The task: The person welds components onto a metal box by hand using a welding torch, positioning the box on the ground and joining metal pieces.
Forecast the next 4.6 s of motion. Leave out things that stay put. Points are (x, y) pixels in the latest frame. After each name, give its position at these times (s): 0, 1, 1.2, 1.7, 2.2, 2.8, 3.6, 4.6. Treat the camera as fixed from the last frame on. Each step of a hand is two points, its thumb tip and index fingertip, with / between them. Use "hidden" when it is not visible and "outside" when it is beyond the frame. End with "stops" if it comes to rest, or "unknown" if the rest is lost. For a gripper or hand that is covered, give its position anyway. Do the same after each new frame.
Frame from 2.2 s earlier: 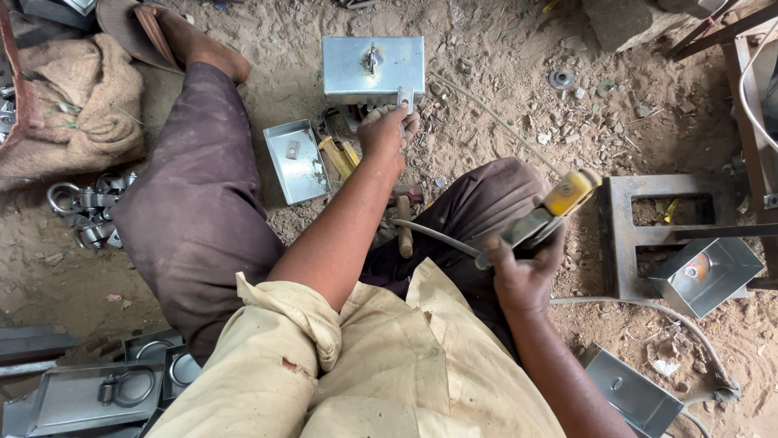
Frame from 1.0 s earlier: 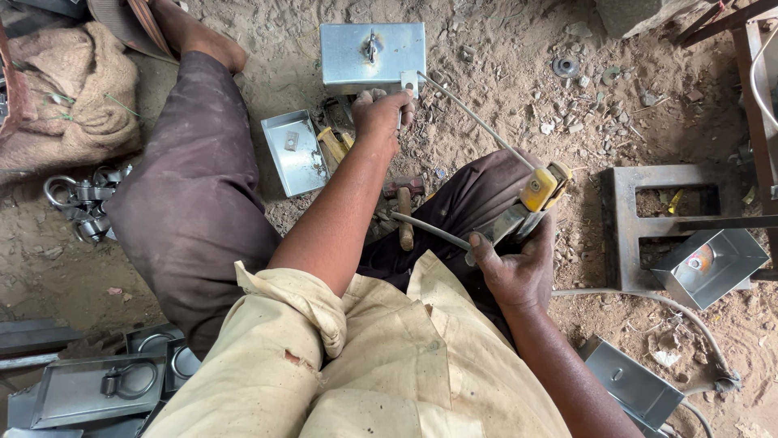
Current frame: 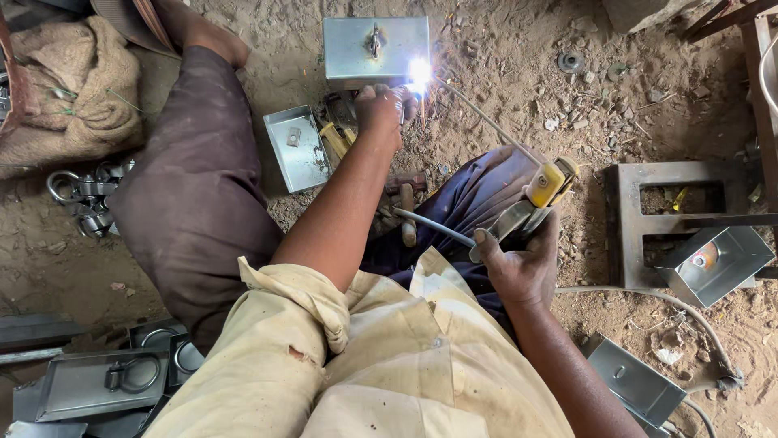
yellow welding electrode holder: (529, 209) (542, 219) (552, 234) (530, 229) (521, 243) (541, 238) (485, 254) (550, 209)
small metal tab with hole: (413, 88) (408, 74) (398, 81) (368, 101) (353, 102) (361, 98) (379, 130) (416, 80)
left hand: (407, 88)/(389, 89) (407, 86)/(404, 91) (402, 90)/(402, 101) (367, 110)/(357, 120) (349, 103)/(356, 118) (368, 108)/(366, 115) (376, 124)/(373, 130) (416, 86)/(417, 95)
right hand: (478, 232)/(519, 203) (487, 249)/(532, 211) (487, 266)/(535, 216) (482, 264)/(518, 226) (472, 281)/(513, 229) (489, 274)/(525, 227) (464, 278)/(497, 238) (496, 234)/(543, 204)

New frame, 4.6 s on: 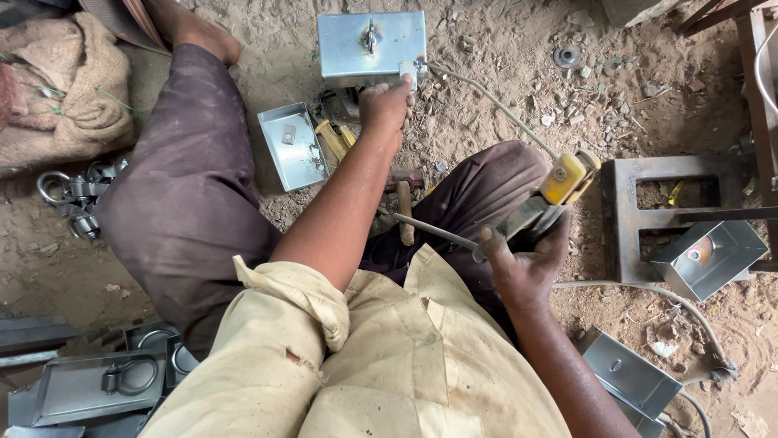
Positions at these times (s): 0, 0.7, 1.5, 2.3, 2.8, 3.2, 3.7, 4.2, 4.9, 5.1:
yellow welding electrode holder: (545, 204) (532, 195) (529, 194) (531, 194) (531, 193) (528, 191) (529, 187) (519, 179) stops
left hand: (409, 81)/(410, 91) (409, 85)/(412, 93) (406, 86)/(407, 94) (406, 84)/(408, 92) (399, 85)/(401, 91) (410, 79)/(409, 89) (407, 82)/(408, 90) (408, 96)/(410, 100) (403, 102)/(412, 97) (399, 101)/(404, 91)
right hand: (491, 230)/(538, 199) (476, 223)/(525, 194) (471, 222)/(524, 194) (474, 223)/(516, 199) (473, 223)/(513, 199) (473, 221)/(515, 197) (469, 218)/(525, 186) (463, 213)/(508, 178) stops

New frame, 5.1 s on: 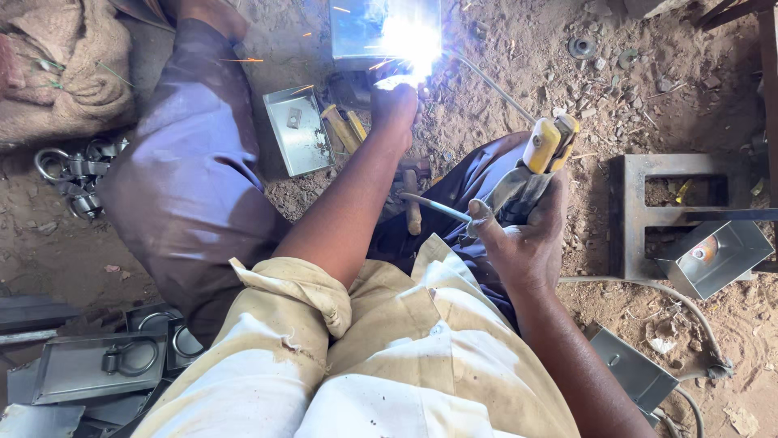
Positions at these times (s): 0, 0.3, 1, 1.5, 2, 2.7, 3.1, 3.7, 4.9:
yellow welding electrode holder: (532, 174) (540, 185) (466, 213) (464, 212) (466, 209) (557, 186) (468, 205) (475, 217) (463, 213)
left hand: (412, 88)/(418, 77) (421, 101)/(420, 104) (439, 179)/(448, 177) (447, 179)/(455, 176) (441, 177)/(451, 175) (429, 168)/(437, 165) (370, 133)/(373, 121) (307, 167)/(305, 143) (324, 164)/(320, 142)
right hand: (472, 206)/(522, 172) (477, 210)/(526, 179) (443, 230)/(476, 192) (443, 231)/(473, 191) (443, 229)/(475, 189) (530, 190)/(542, 169) (467, 218)/(488, 184) (449, 233)/(487, 197) (442, 237)/(472, 196)

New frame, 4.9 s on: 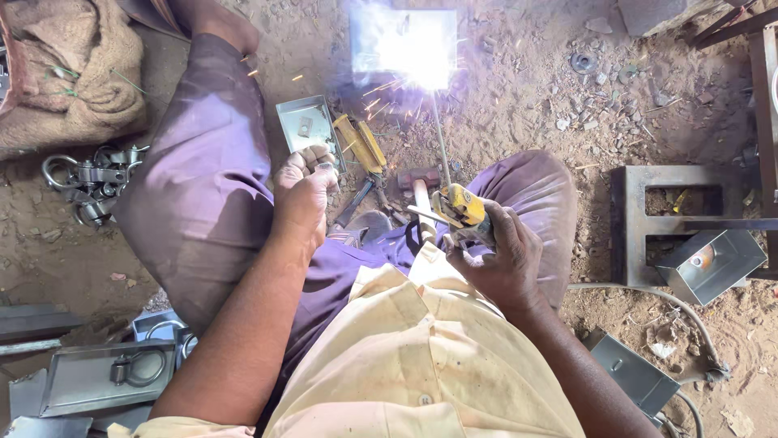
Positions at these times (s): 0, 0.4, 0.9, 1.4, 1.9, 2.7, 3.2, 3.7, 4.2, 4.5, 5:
yellow welding electrode holder: (470, 219) (473, 215) (518, 214) (503, 212) (510, 205) (532, 143) (506, 121) (504, 119) (503, 116) (502, 116) (497, 117)
small metal tab with hole: (328, 173) (331, 172) (333, 165) (335, 161) (343, 158) (368, 4) (371, 9) (371, 8) (371, 8) hidden hidden
left hand: (332, 171)/(328, 150) (335, 173)/(330, 149) (331, 159)/(331, 153) (332, 158)/(330, 148) (337, 153)/(339, 142) outside stops
right hand: (449, 243)/(479, 202) (448, 237)/(481, 201) (468, 233)/(504, 212) (460, 235)/(497, 208) (463, 227)/(501, 197) (474, 184)/(524, 155) (456, 167)/(497, 127) (453, 166)/(495, 123) (452, 165)/(493, 124) (452, 163)/(489, 125) (447, 165)/(485, 126)

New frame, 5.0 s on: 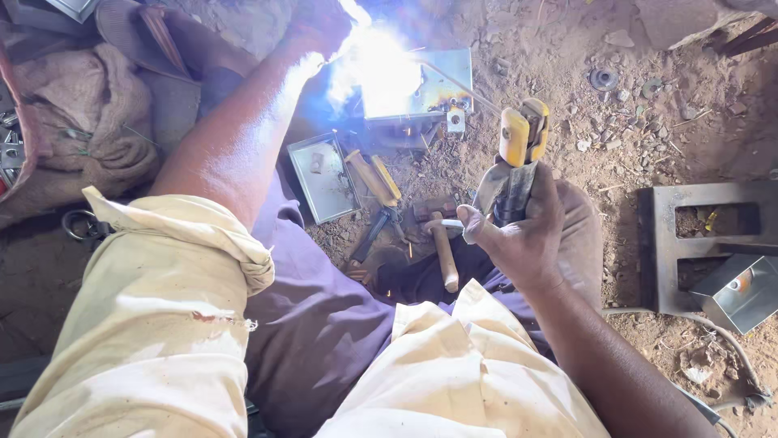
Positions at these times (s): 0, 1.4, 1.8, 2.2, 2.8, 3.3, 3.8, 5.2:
yellow welding electrode holder: (514, 163) (454, 206) (426, 208) (422, 207) (423, 205) (427, 214) (430, 212) (430, 206)
right hand: (462, 214)/(502, 172) (445, 223)/(469, 174) (436, 250)/(442, 184) (434, 247)/(438, 186) (437, 246)/(440, 182) (432, 246)/(444, 191) (438, 252)/(447, 192) (439, 245)/(446, 185)

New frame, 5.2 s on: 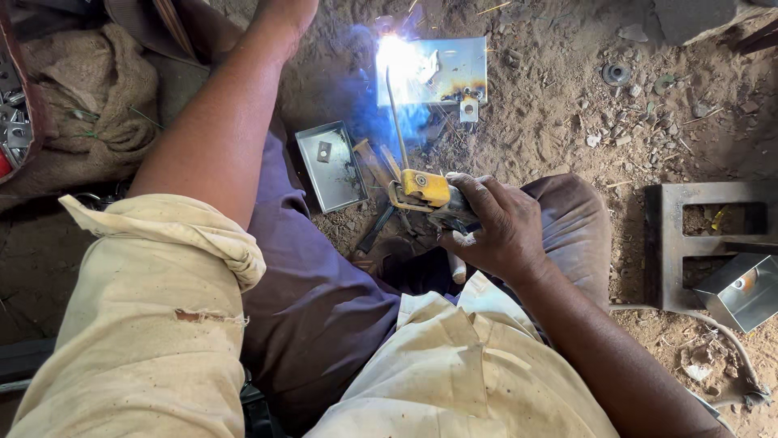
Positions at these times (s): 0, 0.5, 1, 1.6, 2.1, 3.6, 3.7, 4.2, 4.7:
galvanized metal box: (432, 73) (432, 73) (435, 80) (455, 87) (536, 156) (719, 180) outside outside hidden
yellow welding electrode holder: (438, 198) (555, 128) (496, 145) (481, 146) stops
small metal tab with hole: (469, 109) (469, 109) (473, 112) (484, 134) (537, 219) (653, 225) (767, 164) hidden hidden
small metal tab with hole: (387, 27) (387, 27) (387, 26) (425, 21) (508, 70) (750, 109) outside hidden hidden
left hand: outside (312, 3)/(311, 12) (396, 90)/(380, 91) (416, 95)/(399, 80) (462, 143)/(459, 123) (466, 157)/(472, 145) (462, 150)/(467, 139) (372, 210)/(382, 185) (336, 193)/(337, 170)
right hand: (444, 238)/(454, 178) (511, 171)/(564, 136) (510, 156)/(524, 130) (564, 143)/(576, 131) (605, 137)/(584, 132) (774, 220)/(721, 213) outside outside (616, 198)/(610, 200)

